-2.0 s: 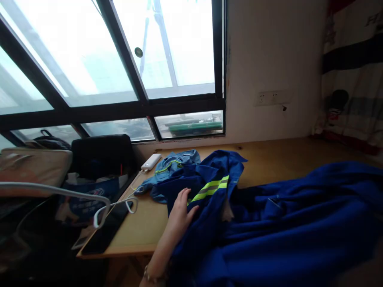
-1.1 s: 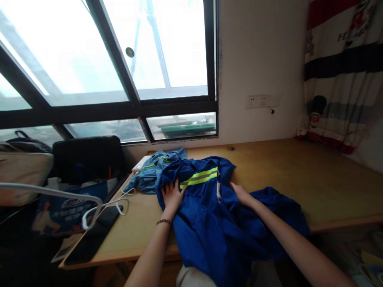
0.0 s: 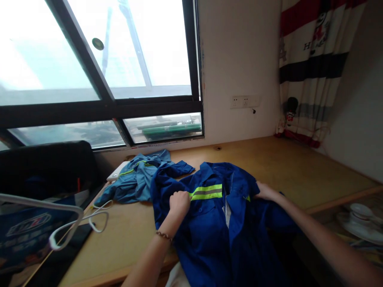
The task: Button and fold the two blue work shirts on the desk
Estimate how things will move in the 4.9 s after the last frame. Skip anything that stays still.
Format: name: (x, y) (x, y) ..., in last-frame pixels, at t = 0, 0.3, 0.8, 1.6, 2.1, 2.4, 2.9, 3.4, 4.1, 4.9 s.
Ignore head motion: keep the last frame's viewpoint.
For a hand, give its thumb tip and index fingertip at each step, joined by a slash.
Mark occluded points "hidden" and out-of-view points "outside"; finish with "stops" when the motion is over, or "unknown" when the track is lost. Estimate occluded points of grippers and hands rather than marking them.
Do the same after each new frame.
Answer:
dark blue work shirt with reflective stripes: (224, 223) (234, 216) (226, 212) (216, 207) (214, 206) stops
left hand: (190, 196)/(186, 198) (185, 188)/(181, 179) (169, 174)/(168, 176) (205, 184)/(208, 178) (203, 181)/(204, 181) (204, 178)/(202, 179) (204, 178)/(203, 178) (203, 178)/(203, 177) (206, 179)/(205, 181) (203, 178)/(200, 178)

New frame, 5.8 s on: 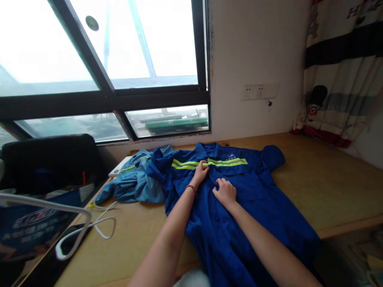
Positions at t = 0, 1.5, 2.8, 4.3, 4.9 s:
dark blue work shirt with reflective stripes: (226, 207) (225, 209) (225, 209) (228, 202) (232, 202)
left hand: (211, 168)/(209, 163) (211, 187)/(210, 188) (212, 190)/(210, 189) (196, 183)/(193, 172) (201, 178)/(202, 175)
right hand: (217, 187)/(218, 184) (218, 190)/(216, 191) (214, 191)/(215, 189) (227, 172)/(227, 165) (228, 206)/(225, 201)

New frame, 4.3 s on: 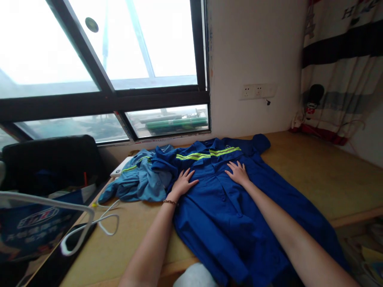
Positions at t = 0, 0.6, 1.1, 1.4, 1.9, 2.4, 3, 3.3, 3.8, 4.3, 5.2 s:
dark blue work shirt with reflective stripes: (229, 199) (232, 199) (232, 204) (231, 205) (231, 205) (231, 205) (230, 203) (229, 196) (229, 184) (226, 190) (224, 187)
left hand: (197, 181)/(194, 171) (202, 177)/(203, 174) (220, 202)/(219, 200) (221, 195)/(220, 195) (222, 195)/(220, 196) (219, 195)/(213, 192) (221, 198)/(219, 190) (223, 194)/(222, 179) (221, 232)/(220, 209) outside/(154, 272) (220, 200)/(217, 197)
right hand: (227, 170)/(227, 164) (228, 203)/(226, 198) (232, 194)/(227, 190) (227, 195)/(222, 194) (224, 197)/(223, 198) (222, 198)/(224, 193) (227, 211)/(224, 194) (232, 210)/(225, 197) (229, 190)/(225, 183) (233, 195)/(231, 196) (229, 187)/(231, 188)

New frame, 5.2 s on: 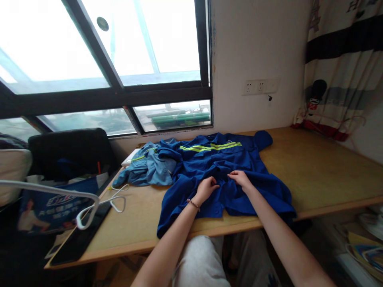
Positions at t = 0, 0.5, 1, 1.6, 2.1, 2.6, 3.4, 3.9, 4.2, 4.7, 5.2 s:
left hand: (219, 186)/(216, 184) (217, 176)/(214, 176) (215, 169)/(215, 169) (220, 174)/(220, 173) (219, 172)/(219, 171) (218, 170)/(218, 169) (218, 171)/(217, 174) (216, 172)/(214, 168) (216, 171)/(214, 168) (216, 174)/(212, 168) (211, 171)/(209, 163)
right hand: (227, 175)/(229, 177) (221, 175)/(227, 176) (226, 169)/(225, 169) (223, 176)/(221, 171) (224, 170)/(221, 171) (225, 167)/(222, 170) (219, 174)/(220, 175) (218, 176)/(218, 168) (217, 176)/(216, 167) (216, 177)/(215, 168) (211, 188)/(212, 177)

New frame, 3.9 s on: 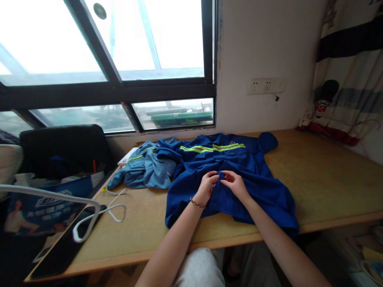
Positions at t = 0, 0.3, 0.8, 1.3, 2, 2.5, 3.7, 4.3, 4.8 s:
left hand: (220, 176)/(217, 172) (220, 175)/(217, 172) (221, 179)/(216, 172) (215, 175)/(212, 166) (221, 178)/(216, 164) (222, 181)/(222, 170) (225, 182)/(223, 181) (226, 198)/(226, 197) (224, 188)/(224, 186)
right hand: (222, 181)/(222, 172) (221, 181)/(220, 171) (220, 182)/(219, 172) (214, 195)/(215, 183) (231, 172)/(229, 172) (234, 170)/(230, 169) (236, 170)/(232, 172) (238, 167)/(234, 168) (222, 182)/(218, 182)

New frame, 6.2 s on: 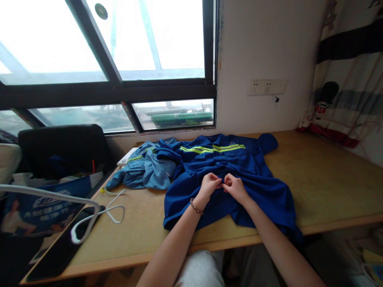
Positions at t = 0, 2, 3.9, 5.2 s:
dark blue work shirt with reflective stripes: (224, 175) (237, 217) (245, 217) (233, 209)
right hand: (223, 185)/(225, 184) (323, 222)/(314, 212) (299, 94)/(281, 104) (260, 173)/(261, 168)

